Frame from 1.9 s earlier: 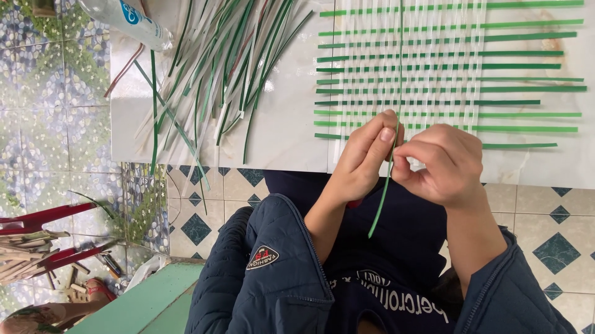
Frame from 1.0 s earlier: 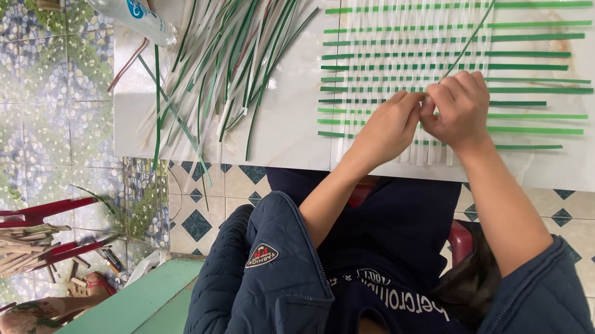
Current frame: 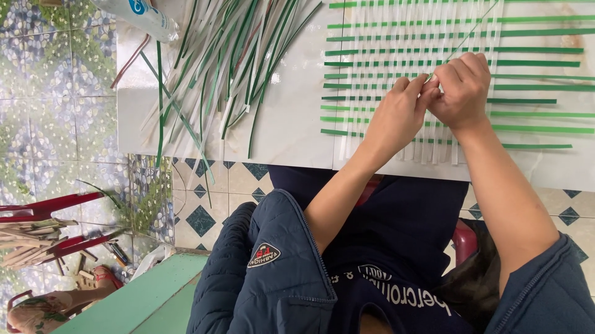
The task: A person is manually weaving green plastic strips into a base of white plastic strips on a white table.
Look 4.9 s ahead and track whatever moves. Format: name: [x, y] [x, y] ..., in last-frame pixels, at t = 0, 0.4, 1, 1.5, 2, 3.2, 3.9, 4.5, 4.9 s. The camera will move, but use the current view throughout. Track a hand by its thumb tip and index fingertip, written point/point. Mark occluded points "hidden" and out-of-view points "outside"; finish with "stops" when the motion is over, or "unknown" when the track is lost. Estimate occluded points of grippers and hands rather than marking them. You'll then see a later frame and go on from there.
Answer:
long green plastic strip: [463, 42] [461, 47] [451, 43] [451, 47] [459, 50] [506, 158] [509, 138] [491, 67] [485, 65]
left hand: [432, 91]/[429, 77] [430, 95]/[428, 74] [418, 92]/[422, 83] [415, 99]/[418, 93] [420, 105]/[421, 104] [423, 122]/[431, 124] [422, 119]/[432, 118] [419, 116]/[424, 107] [416, 119]/[420, 112]
right hand: [439, 73]/[444, 87] [444, 76]/[442, 86] [439, 82]/[428, 104] [432, 85]/[434, 88] [438, 93]/[441, 98] [432, 131]/[432, 132] [431, 127]/[430, 126] [434, 115]/[431, 116] [490, 100]/[474, 112]

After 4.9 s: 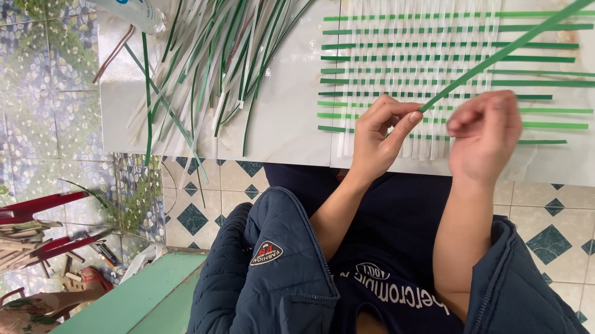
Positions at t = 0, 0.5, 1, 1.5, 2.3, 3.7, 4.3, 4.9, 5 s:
long green plastic strip: [490, 61] [482, 63] [471, 61] [481, 66] [469, 58] [534, 97] [547, 151] [558, 106] [555, 92]
left hand: [418, 116]/[422, 109] [419, 120]/[423, 112] [416, 120]/[420, 112] [420, 125]/[420, 115] [434, 129]/[437, 129] [443, 146]/[440, 151] [449, 148]/[448, 153] [459, 152]/[465, 150] [461, 158]/[472, 144]
right hand: [493, 97]/[475, 109] [511, 118]/[489, 131] [476, 154]/[476, 145] [492, 99]/[486, 102] [442, 112]/[434, 98] [503, 122]/[490, 123] [523, 155]/[505, 146] [554, 127]/[513, 131] [548, 117]/[507, 125]

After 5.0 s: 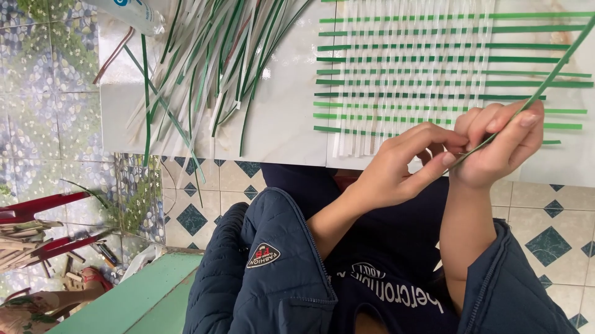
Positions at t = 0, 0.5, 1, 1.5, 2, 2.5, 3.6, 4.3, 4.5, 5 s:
long green plastic strip: [540, 91] [474, 83] [467, 84] [455, 83] [468, 82] [433, 97] [459, 87] [446, 77] stops
left hand: [449, 156]/[461, 143] [444, 146]/[442, 149] [424, 162]/[419, 166] [426, 170]/[424, 176] [442, 166]/[447, 158] [429, 166]/[440, 168] [445, 165]/[450, 157] [434, 167]/[435, 167] stops
right hand: [534, 116]/[496, 125] [478, 97]/[463, 127] [466, 106]/[449, 133] [463, 106]/[447, 137] [475, 102]/[458, 134] [443, 113]/[438, 146] [467, 104]/[450, 139] [456, 109]/[443, 139] [461, 109]/[447, 140] [457, 113]/[444, 144]

